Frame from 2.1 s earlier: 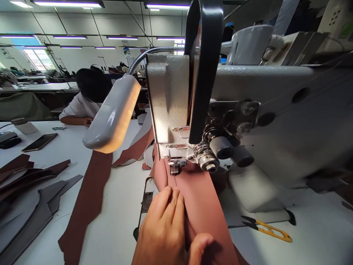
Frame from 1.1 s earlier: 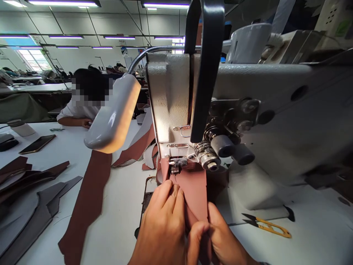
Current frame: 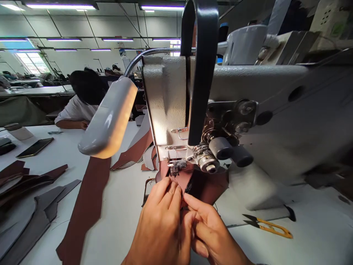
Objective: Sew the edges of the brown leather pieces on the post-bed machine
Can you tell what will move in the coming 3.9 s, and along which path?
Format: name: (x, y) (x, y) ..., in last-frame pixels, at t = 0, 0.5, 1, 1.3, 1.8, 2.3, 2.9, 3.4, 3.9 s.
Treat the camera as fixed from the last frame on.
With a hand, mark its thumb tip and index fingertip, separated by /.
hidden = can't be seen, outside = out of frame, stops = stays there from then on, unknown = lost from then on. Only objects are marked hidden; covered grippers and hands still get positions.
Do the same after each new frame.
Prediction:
brown seamed leather piece: (186, 181) (180, 176) (180, 175) (179, 176) (176, 178) (177, 175) (176, 173) (169, 172) (168, 174)
left hand: (187, 210)/(188, 196) (170, 205)/(178, 191) (172, 204)/(181, 194) (166, 205)/(180, 194) (162, 194)/(177, 187) (164, 188)/(176, 181) (164, 180)/(173, 178) (165, 178)/(172, 180) (164, 183)/(170, 189)
right hand: (183, 209)/(170, 195) (189, 189)/(180, 185) (183, 187)/(174, 186) (184, 187)/(176, 187) (181, 184)/(179, 180) (175, 185)/(179, 171) (172, 184)/(174, 167) (176, 186)/(177, 169) (176, 188)/(182, 171)

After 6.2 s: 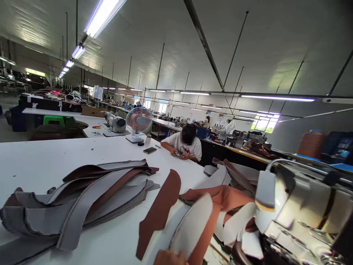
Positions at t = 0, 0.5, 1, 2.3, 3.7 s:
brown seamed leather piece: (196, 230) (217, 257) outside outside outside

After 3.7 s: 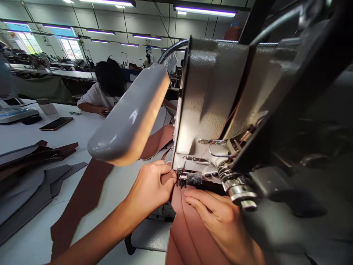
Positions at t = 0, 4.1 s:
brown seamed leather piece: (189, 232) (210, 241)
left hand: (169, 178)/(171, 187) outside/(194, 219)

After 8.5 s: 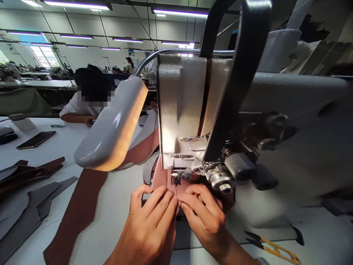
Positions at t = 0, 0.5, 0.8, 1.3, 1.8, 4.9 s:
brown seamed leather piece: (178, 188) (168, 182) (166, 179) (165, 179) (167, 178) (217, 203)
left hand: (170, 214)/(182, 203) (169, 207)/(180, 196) (166, 199)/(179, 191) (169, 190)/(178, 190) (169, 189)/(177, 191) unknown
right hand: (187, 199)/(180, 198) (181, 195)/(181, 190) (176, 195)/(183, 181) (175, 195)/(180, 182) (174, 197)/(184, 174) (122, 262)/(128, 237)

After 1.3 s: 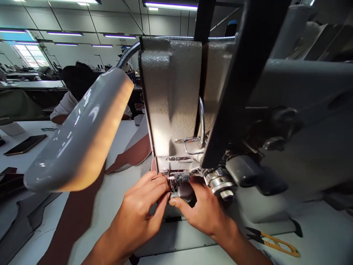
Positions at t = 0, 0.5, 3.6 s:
brown seamed leather piece: (163, 180) (165, 179) (217, 202)
right hand: (173, 198)/(178, 183) (173, 199)/(182, 174) outside/(126, 244)

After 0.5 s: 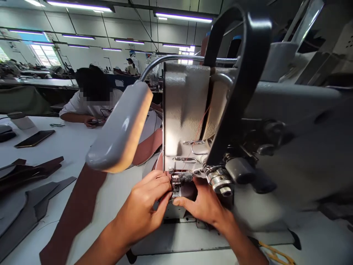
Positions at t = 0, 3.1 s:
brown seamed leather piece: (167, 180) (216, 206)
right hand: (174, 199)/(184, 176) (122, 264)/(128, 239)

